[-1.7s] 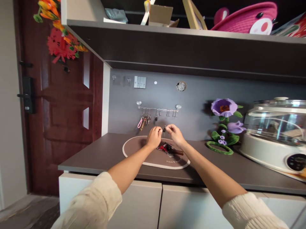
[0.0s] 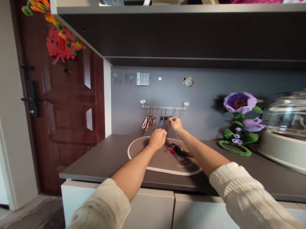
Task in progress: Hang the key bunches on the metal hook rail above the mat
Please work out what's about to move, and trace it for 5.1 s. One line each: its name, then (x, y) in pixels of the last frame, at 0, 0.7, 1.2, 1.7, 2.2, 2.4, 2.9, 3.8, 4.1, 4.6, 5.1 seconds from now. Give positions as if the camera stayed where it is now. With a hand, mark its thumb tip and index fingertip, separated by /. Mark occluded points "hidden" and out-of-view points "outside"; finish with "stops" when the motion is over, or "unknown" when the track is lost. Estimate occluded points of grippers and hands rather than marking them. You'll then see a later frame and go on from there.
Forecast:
key bunch with red strap: (171, 151) (171, 151) (171, 151) (170, 150) (170, 147) (169, 145) (169, 142) (170, 138) (172, 141) (173, 136) (175, 121)
left hand: (165, 132)/(166, 135) (167, 141)/(167, 142) (168, 152)/(167, 149) (167, 150)/(167, 150) (169, 144)/(167, 145) (168, 141)/(167, 142) (168, 136)/(167, 137) (169, 136)/(167, 135) (171, 138)/(169, 138) (171, 136)/(169, 137) (170, 137)/(169, 140)
right hand: (170, 120)/(169, 120) (178, 135)/(176, 135) (176, 144)/(173, 142) (175, 144)/(172, 143) (175, 144)/(172, 143) (174, 144)/(172, 143) (171, 146)/(169, 147) (173, 138)/(173, 140) (174, 134)/(174, 136) (173, 125)/(174, 127) (177, 114)/(175, 115)

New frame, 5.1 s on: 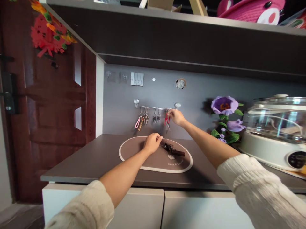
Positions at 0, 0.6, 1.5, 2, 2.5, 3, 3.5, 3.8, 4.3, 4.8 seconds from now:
black key bunch with brown strap: (174, 151) (174, 151) (174, 151) (174, 151) (174, 151) (174, 151) (174, 151) (168, 151) (166, 150) (166, 148)
left hand: (162, 137)/(161, 140) (162, 137)/(162, 141) (161, 137)/(161, 141) (161, 138)/(161, 140) (161, 139)/(161, 140) (163, 145)/(164, 144) (162, 147)/(163, 147) (161, 145)/(162, 145) (161, 141)/(161, 141) (162, 138)/(161, 137)
right hand: (169, 114)/(167, 115) (170, 113)/(168, 114) (169, 118)/(169, 113) (168, 120)/(169, 112) (168, 120)/(167, 118) (170, 136)/(169, 140) (168, 142)/(168, 144) (168, 142)/(167, 144) (168, 142)/(167, 143) (167, 140)/(165, 141)

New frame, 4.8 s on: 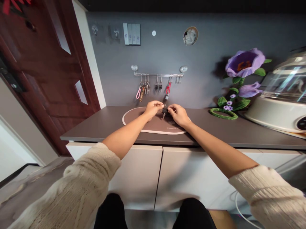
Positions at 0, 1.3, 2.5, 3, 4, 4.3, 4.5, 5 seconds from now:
black key bunch with brown strap: (165, 111) (168, 112) (175, 103) (175, 94) (172, 92) stops
right hand: (169, 108)/(167, 109) (169, 106)/(168, 108) (178, 93)/(178, 97) (179, 83)/(179, 86) (175, 85)/(174, 88) (177, 86)/(174, 88) (176, 88)/(173, 89) (177, 105)/(175, 106)

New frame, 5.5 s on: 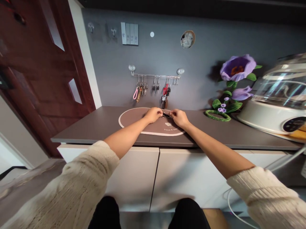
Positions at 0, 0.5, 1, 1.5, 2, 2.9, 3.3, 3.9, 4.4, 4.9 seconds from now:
black and silver key bunch: (166, 115) (166, 115) (167, 115) (166, 115) (165, 116) (166, 114) (170, 112) (174, 104) (175, 89) (174, 90)
left hand: (162, 115)/(163, 115) (162, 117)/(163, 118) (162, 115)/(162, 116) (163, 111)/(163, 114) stops
right hand: (171, 114)/(169, 114) (170, 114)/(169, 115) (170, 114)/(169, 115) (169, 113)/(168, 114) (166, 113)/(164, 113) (168, 110)/(168, 112) (172, 106)/(172, 109) (177, 95)/(177, 98) (178, 83)/(177, 85) (175, 84)/(174, 86)

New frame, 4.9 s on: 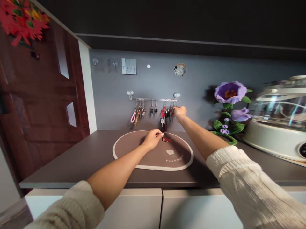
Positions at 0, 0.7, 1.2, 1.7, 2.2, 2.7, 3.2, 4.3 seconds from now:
small key with red tag: (166, 139) (166, 139) (166, 139) (166, 139) (166, 139) (168, 136) (167, 136) (175, 129)
left hand: (163, 134)/(163, 136) (161, 133)/(161, 135) (161, 135)/(161, 137) (165, 134)/(162, 137) (163, 135)/(163, 137) (166, 132)/(167, 134) (166, 129)/(167, 131) (167, 131)/(167, 136)
right hand: (172, 107)/(171, 108) (174, 116)/(173, 116) (172, 136)/(172, 138) (172, 137)/(171, 138) (171, 136)/(171, 137) (171, 134)/(169, 131) (169, 131)/(169, 132) (176, 122)/(177, 125)

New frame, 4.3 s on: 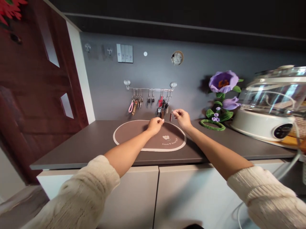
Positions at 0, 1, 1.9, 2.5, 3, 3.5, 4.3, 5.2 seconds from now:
key bunch with red strap: (160, 105) (160, 105) (160, 105) (160, 105) (160, 105) (160, 105) (163, 102) (163, 95)
black and silver key bunch: (167, 106) (167, 106) (167, 106) (167, 106) (167, 106) (167, 106) (169, 102) (167, 90)
small key with red tag: (171, 116) (173, 99) (170, 101) (170, 101) (170, 101) (170, 101) hidden hidden
key bunch with pink loop and brown charm: (135, 104) (135, 104) (135, 104) (135, 104) (135, 104) (135, 104) (138, 100) (139, 91)
left hand: (163, 120)/(164, 124) (163, 120)/(164, 124) (162, 121)/(162, 122) (147, 135)/(138, 110) (145, 139)/(133, 115) (138, 112)/(124, 102) (141, 102)/(133, 96) (145, 95)/(141, 88)
right hand: (173, 111)/(173, 113) (173, 95)/(172, 98) unknown

